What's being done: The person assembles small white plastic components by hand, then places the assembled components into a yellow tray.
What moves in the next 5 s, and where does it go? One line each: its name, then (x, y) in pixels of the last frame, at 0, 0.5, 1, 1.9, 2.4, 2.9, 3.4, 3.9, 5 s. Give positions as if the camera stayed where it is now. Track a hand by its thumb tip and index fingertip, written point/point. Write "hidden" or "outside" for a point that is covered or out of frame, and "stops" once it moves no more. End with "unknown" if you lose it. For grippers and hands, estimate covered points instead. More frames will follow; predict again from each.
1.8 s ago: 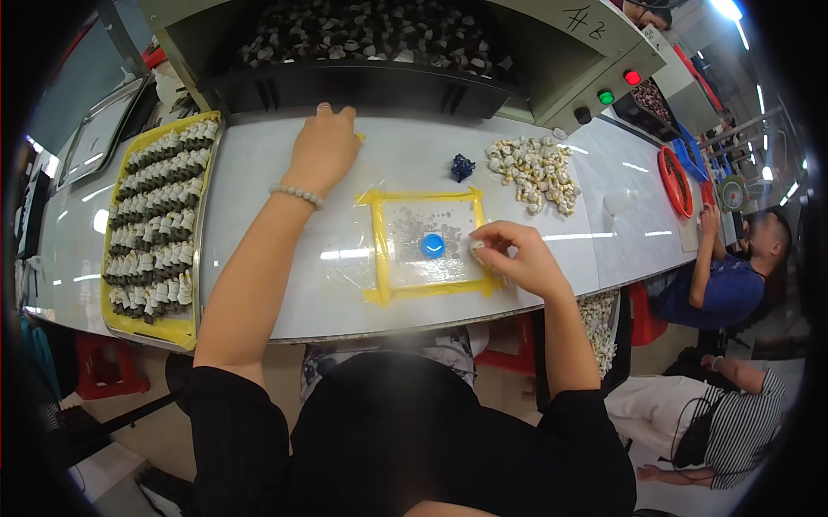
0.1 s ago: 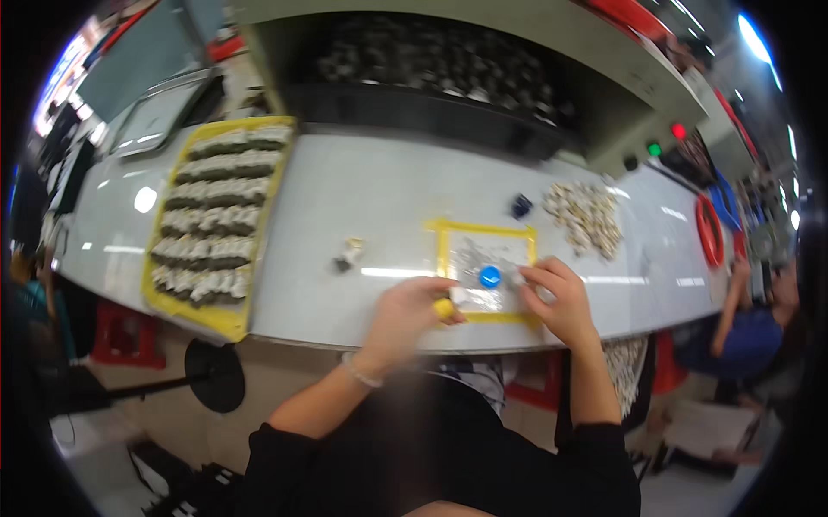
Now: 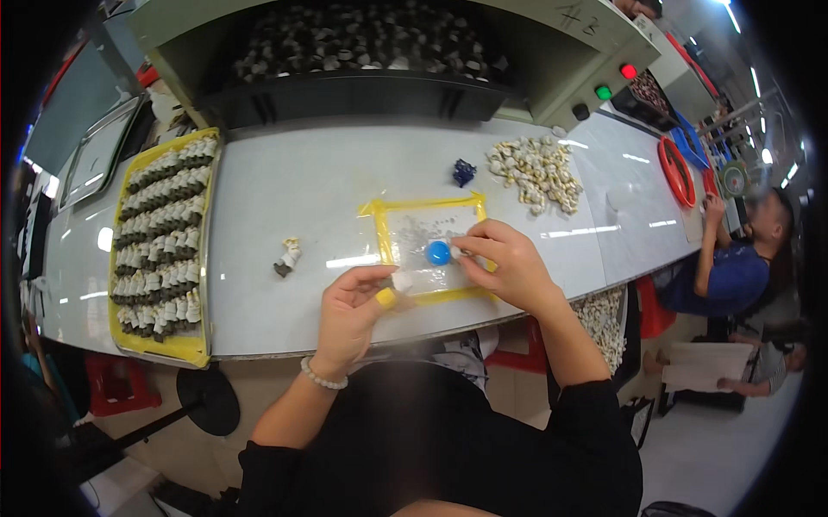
assembled white and dark figurine: (287, 256) (287, 256) (287, 256) (287, 256) (321, 272) (334, 277) (342, 277) (118, 335) hidden
white and dark figurine body: (397, 280) (410, 287) (414, 287) (420, 300) (335, 293) (338, 295) (345, 287) (123, 338) hidden
white and gold figurine head: (457, 251) (447, 255) (449, 263) (439, 296) (353, 290) (353, 291) (355, 276) (123, 325) hidden
left hand: (395, 290)/(393, 267) (403, 298)/(402, 273) (406, 296)/(405, 275) (390, 310)/(384, 280) (312, 288)/(317, 263) (320, 291)/(328, 267) (342, 296)/(336, 261) (128, 334)/(112, 323) (117, 319)/(103, 309)
right hand: (470, 258)/(461, 242) (459, 262)/(449, 247) (459, 270)/(446, 251) (446, 305)/(436, 288) (366, 296)/(353, 283) (362, 296)/(352, 286) (374, 298)/(359, 273) (378, 306)/(359, 279) (375, 308)/(360, 288)

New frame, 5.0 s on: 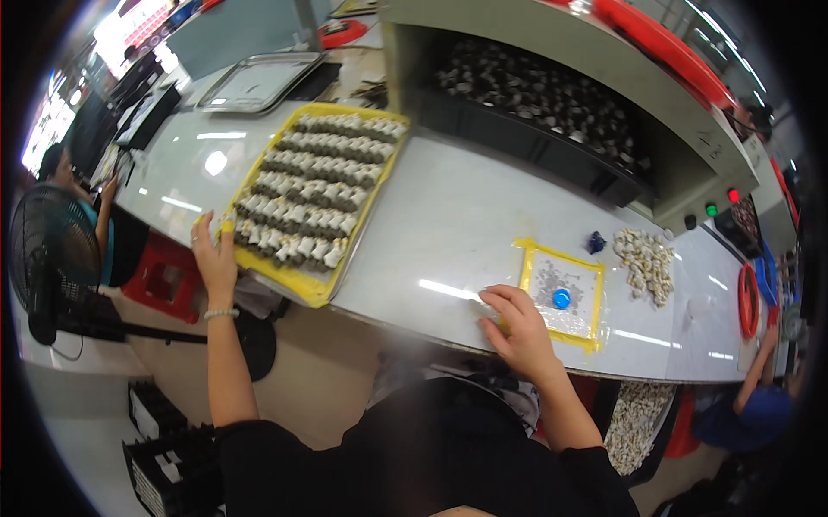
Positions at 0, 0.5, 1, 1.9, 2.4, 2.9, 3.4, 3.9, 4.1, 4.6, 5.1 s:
first handful of white and dark figurine bodies: hidden hidden hidden hidden hidden (593, 126) (473, 234) (473, 226) stops
left hand: (227, 228)/(216, 212) (486, 127)/(474, 97) (531, 119)/(503, 97) (541, 119)/(515, 121) (540, 117)/(517, 121) (527, 112)/(511, 108) (458, 204)/(455, 178) (452, 244)/(435, 200) (454, 283)/(424, 223) (472, 307)/(451, 245) (476, 302)/(460, 245)
right hand: (490, 322)/(488, 299) (609, 254)/(613, 229) (585, 111)/(593, 93) (576, 139)/(577, 121) (587, 125)/(590, 114) (587, 134)/(592, 117) (471, 236)/(469, 221) (483, 213)/(476, 185) (519, 119)/(521, 95) (483, 116)/(488, 91) (495, 112)/(497, 96)

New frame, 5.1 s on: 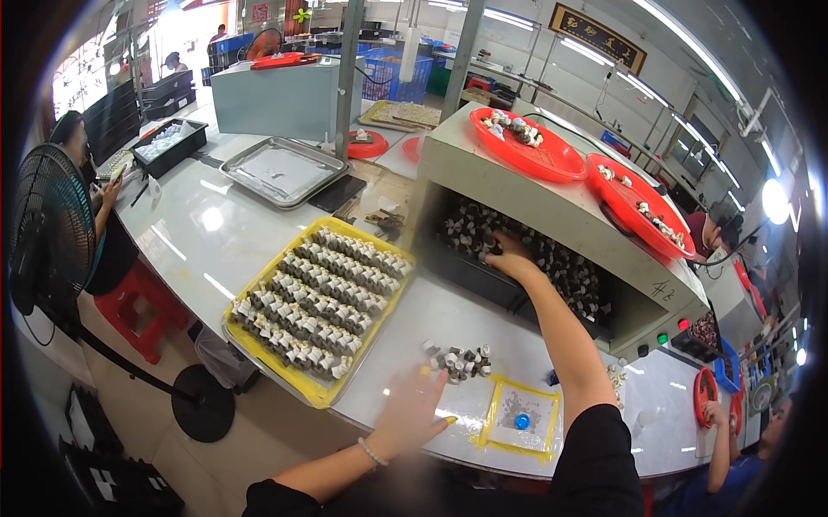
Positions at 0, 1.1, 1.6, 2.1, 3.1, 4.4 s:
second handful of white and dark figurine bodies: (492, 248) (439, 337) (487, 340) stops
white and dark figurine body: hidden hidden hidden (452, 387) (473, 424) (509, 431)
white and gold figurine head: hidden hidden hidden (586, 417) (539, 424) (526, 419)
left hand: (449, 419)/(442, 373) (435, 411)/(434, 370) (438, 393)/(458, 369) (433, 408)/(448, 384) (465, 429)/(470, 408) (496, 434)/(500, 421)
right hand: (485, 258)/(488, 242) (442, 345)/(443, 325) (601, 405)/(605, 393) (581, 426)/(585, 416) (541, 433)/(540, 420) (529, 426)/(528, 413)

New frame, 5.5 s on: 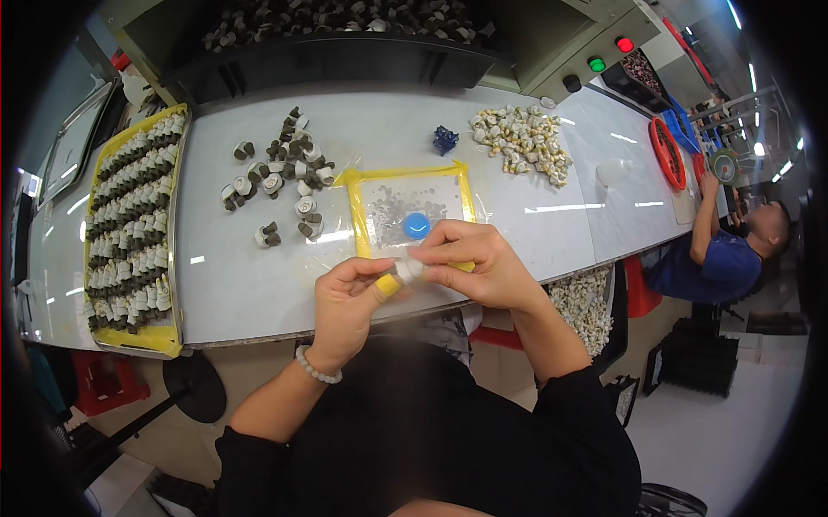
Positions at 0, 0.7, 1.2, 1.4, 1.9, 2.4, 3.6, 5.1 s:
white and dark figurine body: (404, 270) (227, 278) stops
white and gold figurine head: (420, 264) (221, 260) stops
white and dark figurine body: (267, 235) (267, 235) (278, 247) (282, 251) (369, 275) (388, 263) (396, 264) (246, 282)
white and gold figurine head: hidden (494, 139) (461, 218) (465, 221) (432, 227) (415, 225) (410, 261) (255, 261)
white and dark figurine body: (309, 226) (309, 226) (309, 226) (309, 226) (309, 226) (309, 226) (309, 226) (356, 264)
left hand: (390, 278)/(391, 261) (228, 296)/(218, 273) (276, 256)/(280, 221) (287, 269)/(286, 231) (360, 277)/(366, 260) (379, 274)/(380, 249) (382, 276)/(383, 261) (351, 271)/(354, 249)
right hand: (428, 275)/(412, 253) (496, 148)/(500, 134) (471, 226)/(464, 210) (469, 229)/(465, 209) (444, 233)/(434, 216) (432, 231)/(416, 215) (425, 266)/(407, 243) (458, 224)/(453, 204)

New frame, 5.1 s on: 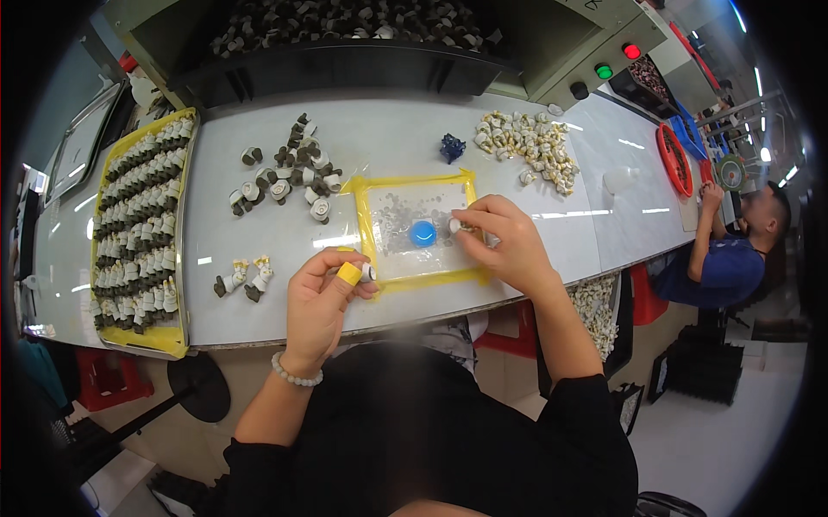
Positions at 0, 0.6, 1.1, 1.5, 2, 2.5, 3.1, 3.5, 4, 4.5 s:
white and dark figurine body: (364, 271) (390, 264) (397, 267) (402, 274) (328, 282) (305, 281) (278, 280) stops
white and gold figurine head: (457, 225) (429, 229) (416, 262) (416, 271) (339, 270) (312, 265) (279, 259) stops
white and dark figurine body: (320, 209) (320, 209) (320, 209) (320, 209) (320, 209) (320, 209) (354, 242) (361, 256) (387, 259) (390, 260)
white and gold figurine head: hidden hidden hidden hidden hidden (484, 202) (467, 220) (459, 231) (445, 236) (420, 234)
left hand: (358, 278)/(362, 256) (385, 282)/(379, 250) (392, 286)/(384, 258) (394, 292)/(389, 263) (334, 306)/(333, 282) (323, 243)/(315, 208) (343, 266)/(350, 233) (361, 277)/(353, 249) (386, 275)/(380, 243) (384, 274)/(381, 247)
right hand: (465, 232)/(461, 213) (438, 239)/(428, 220) (425, 269)/(414, 245) (425, 278)/(412, 257) (490, 211)/(489, 196) (493, 207)/(486, 192) (468, 236)/(462, 206) (464, 240)/(469, 224) (454, 246)/(448, 227) (434, 244)/(425, 227)

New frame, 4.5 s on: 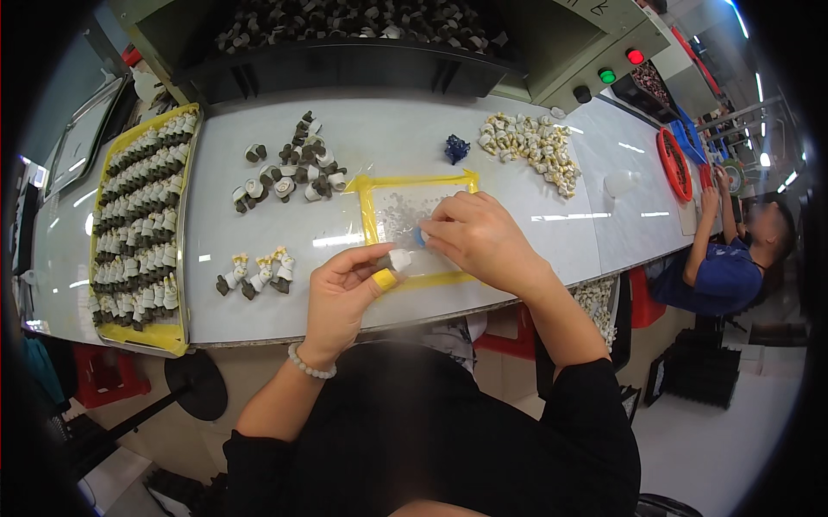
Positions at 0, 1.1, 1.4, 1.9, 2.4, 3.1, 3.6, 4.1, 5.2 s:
white and dark figurine body: (229, 280) (229, 280) (235, 277) (244, 273) (250, 268) (248, 262) (249, 262) (251, 266) (252, 268)
white and gold figurine head: (239, 262) (239, 262) (241, 259) (245, 253) (253, 249) (252, 244) (252, 243) (253, 246) (252, 250)
white and gold figurine head: (265, 265) (265, 265) (265, 265) (265, 265) (266, 258) (265, 249) (266, 247) (266, 252) (265, 255)
white and dark figurine body: (396, 260) (406, 275) (356, 298) (296, 281) (293, 286) (286, 290) (283, 296) (281, 290) (288, 292)
white and gold figurine head: (424, 234) (423, 268) (374, 290) (312, 266) hidden hidden hidden hidden (300, 273)
left hand: (388, 274)/(385, 246) (395, 285)/(396, 263) (278, 312)/(263, 274) (237, 300)/(238, 264) (265, 295)/(253, 261) (265, 283)/(258, 252) (262, 282)/(259, 254) (263, 294)/(261, 263) (298, 299)/(269, 267)
right hand: (438, 244)/(429, 228) (425, 280)/(416, 257) (382, 297)/(369, 281) (329, 277)/(313, 267) (326, 281)/(308, 271) (321, 284)/(303, 274) (317, 290)/(301, 281) (315, 287)/(299, 278) (330, 279)/(313, 254)

